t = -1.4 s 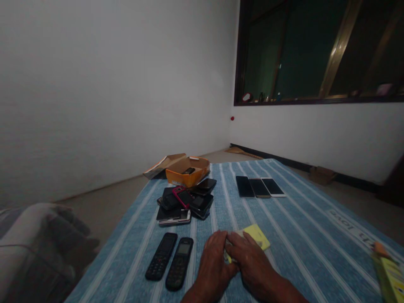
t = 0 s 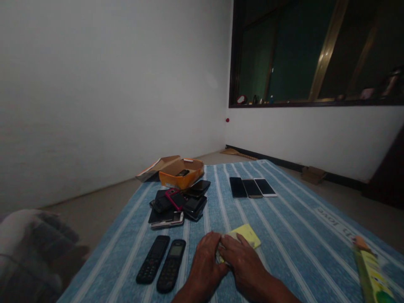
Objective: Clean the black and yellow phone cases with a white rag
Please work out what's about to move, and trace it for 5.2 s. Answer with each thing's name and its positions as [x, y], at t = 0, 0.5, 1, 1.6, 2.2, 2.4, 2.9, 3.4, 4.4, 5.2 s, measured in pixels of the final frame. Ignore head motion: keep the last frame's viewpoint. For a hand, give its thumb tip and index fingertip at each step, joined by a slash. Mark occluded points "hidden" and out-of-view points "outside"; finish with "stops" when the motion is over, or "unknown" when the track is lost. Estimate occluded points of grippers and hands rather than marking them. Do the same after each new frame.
left hand: [224, 263]/[222, 238] [224, 261]/[221, 239] [223, 261]/[222, 241] [221, 263]/[222, 239] [221, 265]/[225, 243] [221, 264]/[226, 243] [220, 264]/[225, 244] [223, 265]/[231, 239] [225, 266]/[235, 244] [224, 266]/[226, 240]
right hand: [228, 263]/[213, 249] [228, 265]/[213, 251] [228, 264]/[214, 254] [227, 259]/[213, 249] [230, 252]/[219, 243] [229, 251]/[222, 243] [230, 250]/[224, 251] [236, 247]/[224, 246] [232, 248]/[221, 243] [236, 244]/[225, 242]

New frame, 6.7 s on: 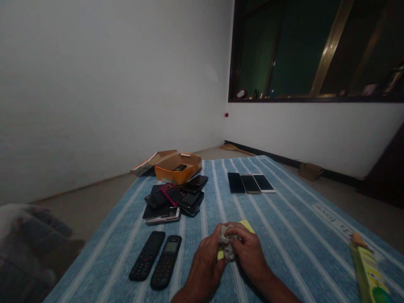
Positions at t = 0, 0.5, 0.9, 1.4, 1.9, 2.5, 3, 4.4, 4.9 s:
yellow phone case: [237, 239] [237, 238] [234, 238] [232, 239] [230, 242] [229, 242] [237, 237] [236, 238] [233, 239]
white rag: [227, 242] [226, 242] [227, 244] [228, 235] [230, 233] [230, 230] [219, 234] [222, 239] [241, 226]
left hand: [220, 260]/[222, 228] [219, 259]/[222, 234] [221, 259]/[225, 236] [219, 259]/[222, 235] [220, 260]/[222, 234] [221, 260]/[219, 230] [221, 255]/[216, 226] [219, 257]/[217, 230] [220, 258]/[219, 232]
right hand: [231, 242]/[224, 238] [233, 244]/[222, 244] [231, 242]/[225, 245] [233, 236]/[227, 234] [235, 234]/[231, 237] [232, 235]/[228, 235] [218, 240]/[216, 240] [227, 242]/[224, 245] [244, 230]/[240, 232]

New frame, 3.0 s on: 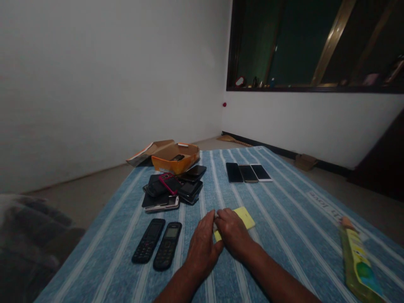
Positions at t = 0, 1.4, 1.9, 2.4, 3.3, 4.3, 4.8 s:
white rag: [217, 221] [220, 225] [238, 213] [233, 216] [216, 234] [212, 239] [212, 240]
left hand: [219, 239]/[214, 213] [217, 241]/[215, 217] [218, 242]/[217, 219] [219, 242]/[219, 219] [217, 243]/[220, 219] [218, 250]/[219, 220] [216, 251]/[218, 220]
right hand: [216, 226]/[214, 226] [225, 227]/[221, 230] [241, 216]/[237, 218] [236, 220]/[232, 223] [218, 241]/[214, 244] [209, 249]/[204, 248] [207, 246]/[199, 244]

